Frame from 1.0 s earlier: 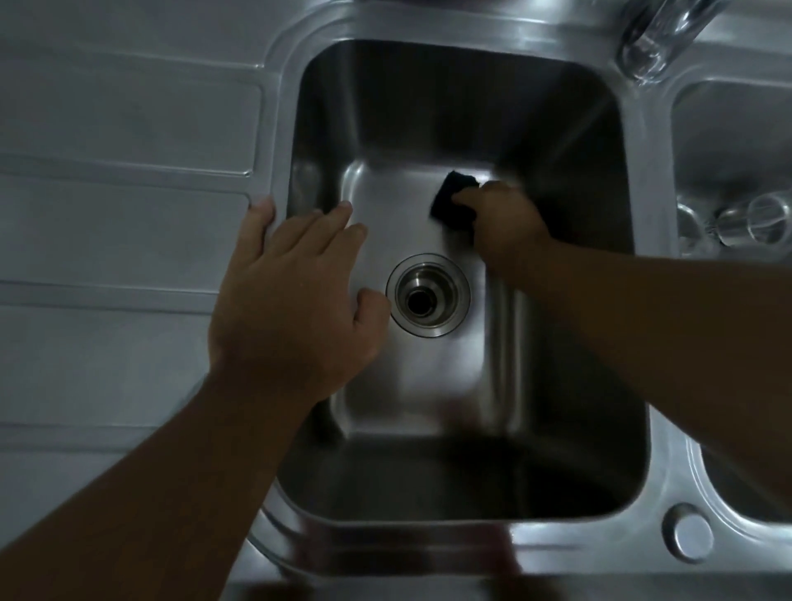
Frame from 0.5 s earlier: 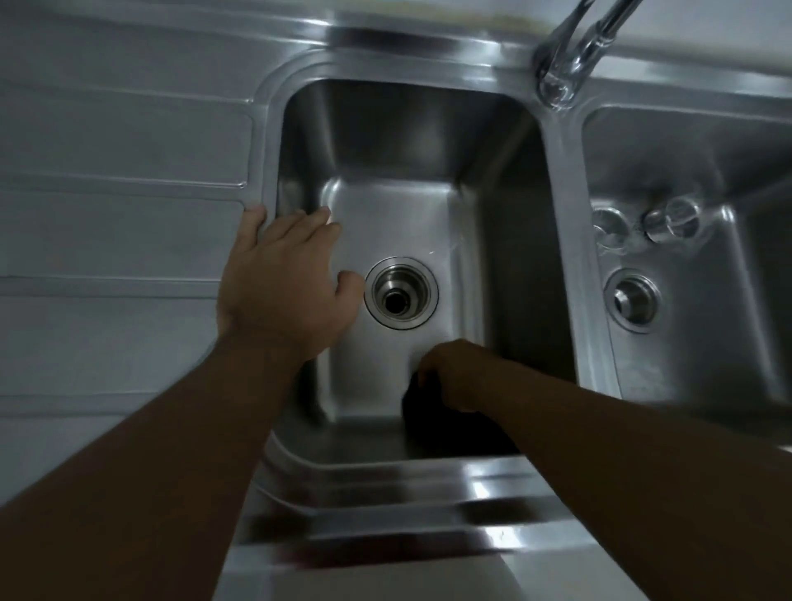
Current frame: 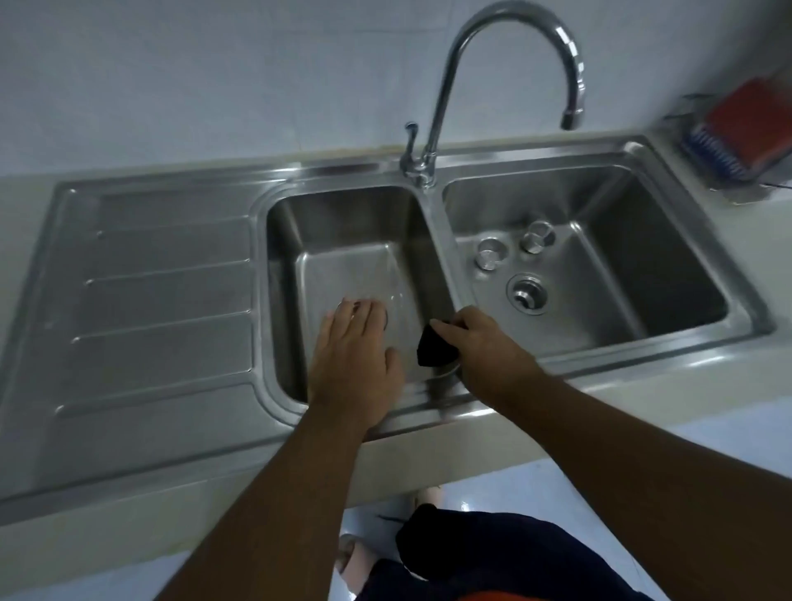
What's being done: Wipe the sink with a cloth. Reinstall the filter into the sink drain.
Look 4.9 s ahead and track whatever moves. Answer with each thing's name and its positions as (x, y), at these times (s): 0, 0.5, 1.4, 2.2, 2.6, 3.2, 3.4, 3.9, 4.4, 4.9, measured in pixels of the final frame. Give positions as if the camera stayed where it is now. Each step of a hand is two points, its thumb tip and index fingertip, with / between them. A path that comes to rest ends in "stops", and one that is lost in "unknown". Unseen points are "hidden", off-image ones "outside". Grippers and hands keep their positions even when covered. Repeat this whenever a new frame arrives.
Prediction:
small black cloth: (436, 347) (610, 311) outside hidden hidden hidden hidden hidden hidden hidden
perforated metal drain filter: (537, 237) (537, 237) (537, 237) (537, 237) (540, 236) (547, 266) (544, 273) (530, 289) (531, 295) (529, 295)
left hand: (388, 342)/(377, 293) (600, 321)/(585, 264) outside (561, 257)/(555, 244) (546, 241)/(530, 219) (538, 257)/(537, 272) (534, 264)/(532, 281) (524, 281)/(524, 296) (519, 293)/(521, 297) (518, 298)/(517, 300)
right hand: (458, 357)/(433, 326) (629, 330)/(604, 310) outside (567, 239)/(560, 234) (552, 235)/(546, 231) (560, 252)/(550, 247) (553, 257)/(564, 245) (544, 282)/(539, 277) (546, 292)/(545, 287) (542, 289)/(538, 285)

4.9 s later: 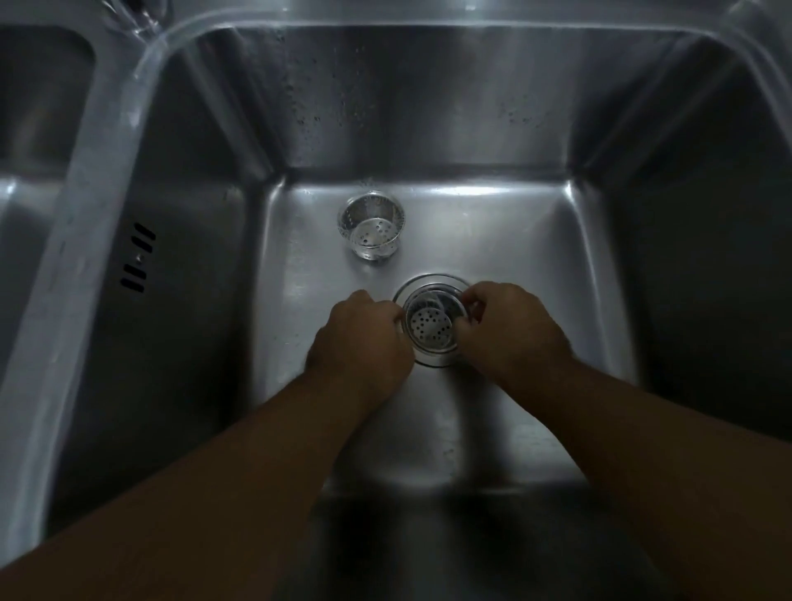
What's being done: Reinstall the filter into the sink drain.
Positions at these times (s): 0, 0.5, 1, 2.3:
perforated metal drain filter: (371, 226) (373, 226) (373, 227) (82, 316)
left hand: (394, 329)/(402, 329) (339, 206)/(325, 196) (337, 254)/(343, 220) outside/(37, 316)
right hand: (455, 318)/(456, 304) (389, 202)/(409, 198) (413, 208)/(401, 201) (91, 318)/(91, 314)

